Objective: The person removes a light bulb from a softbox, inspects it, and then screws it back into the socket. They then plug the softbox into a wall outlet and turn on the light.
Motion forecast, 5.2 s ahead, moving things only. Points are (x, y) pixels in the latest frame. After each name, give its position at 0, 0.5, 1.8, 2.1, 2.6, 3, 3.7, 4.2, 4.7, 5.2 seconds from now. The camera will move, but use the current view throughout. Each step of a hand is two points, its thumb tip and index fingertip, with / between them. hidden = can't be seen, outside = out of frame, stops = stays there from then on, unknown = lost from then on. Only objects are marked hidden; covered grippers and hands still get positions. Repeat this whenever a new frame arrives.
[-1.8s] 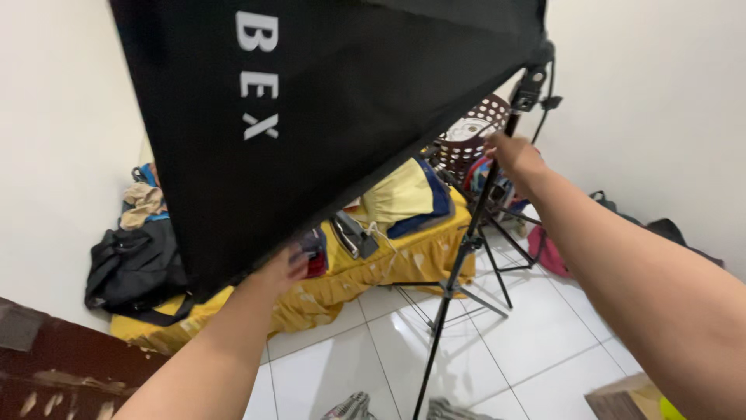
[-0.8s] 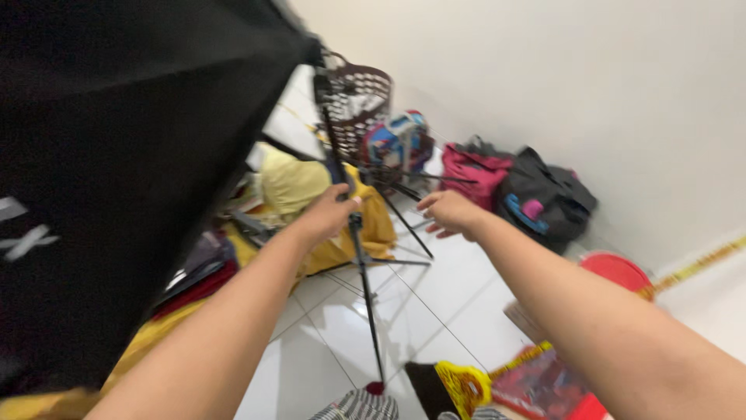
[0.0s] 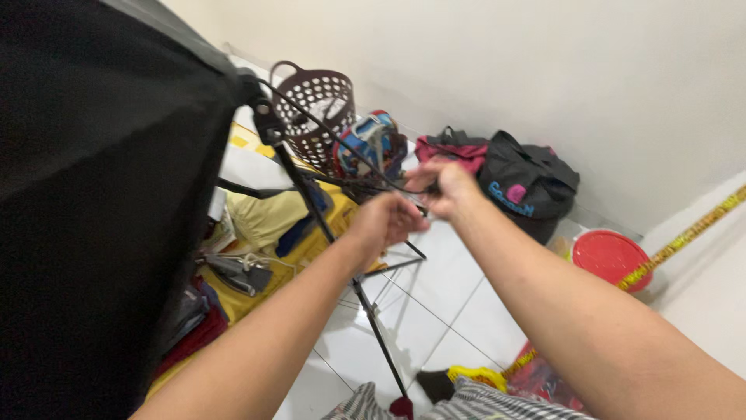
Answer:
black power cord with plug and switch: (396, 188) (416, 202) (506, 246) (426, 208) (511, 279) (522, 309) (503, 301) (530, 312) (485, 258) (637, 163)
left hand: (401, 198)/(415, 211) (406, 141)/(379, 143) (406, 168)/(454, 205) (407, 119)/(449, 133) (466, 333)/(476, 347) (414, 179)/(473, 229) (522, 292)/(523, 309) (491, 178)/(533, 230) (416, 83)/(445, 115) outside
right hand: (424, 151)/(414, 156) (409, 216)/(412, 195) (581, 111)/(577, 86) (485, 308)/(452, 300) (531, 159)/(530, 174) (487, 210)/(461, 224) (590, 202)/(554, 214) (525, 246)/(503, 259) (562, 383)/(563, 397) outside/(728, 257)

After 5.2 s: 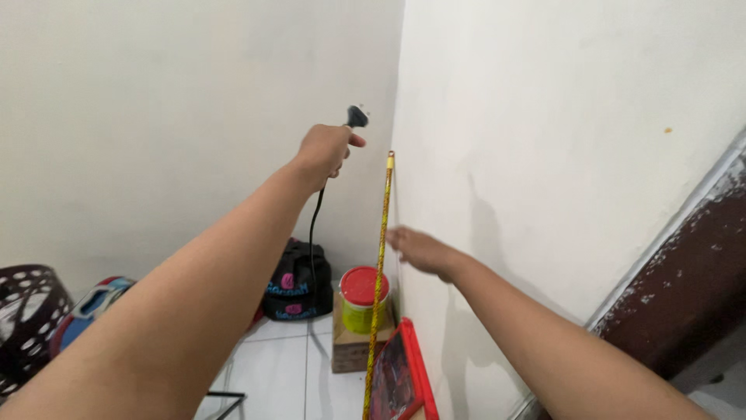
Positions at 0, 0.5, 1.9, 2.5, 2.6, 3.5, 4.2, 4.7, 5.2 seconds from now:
black power cord with plug and switch: (317, 216) (368, 156) (403, 90) (403, 90) (403, 90) (258, 384) (247, 360) (249, 362) (244, 368)
left hand: (343, 133)/(359, 148) (409, 51)/(413, 73) outside (235, 275)/(215, 260) (184, 370)/(154, 365) outside outside outside outside
right hand: (387, 240)/(387, 240) (420, 189)/(425, 178) (440, 122)/(454, 124) (304, 316)/(318, 317) (263, 344)/(265, 340) (188, 370)/(196, 365) (137, 364)/(146, 358) (143, 374)/(147, 365) (146, 383)/(147, 358)

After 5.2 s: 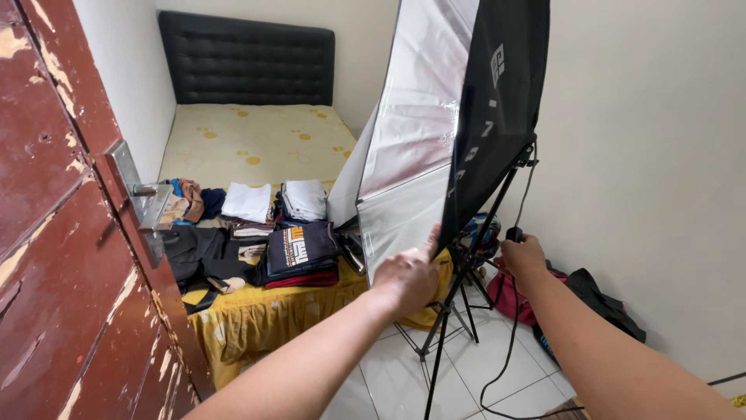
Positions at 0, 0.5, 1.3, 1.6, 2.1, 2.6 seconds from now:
black power cord with plug and switch: (516, 306) (516, 305) (541, 309) (541, 309) (539, 303) (536, 321)
left hand: (435, 267)/(433, 222) (440, 274)/(460, 232) (447, 271)/(442, 233) (443, 269)/(436, 229) (443, 272)/(438, 228) (455, 285)/(457, 243)
right hand: (503, 246)/(508, 239) (507, 234)/(504, 237) (531, 218)/(522, 238) (530, 220)/(523, 237) (528, 214)/(519, 231) (532, 217)/(525, 239)

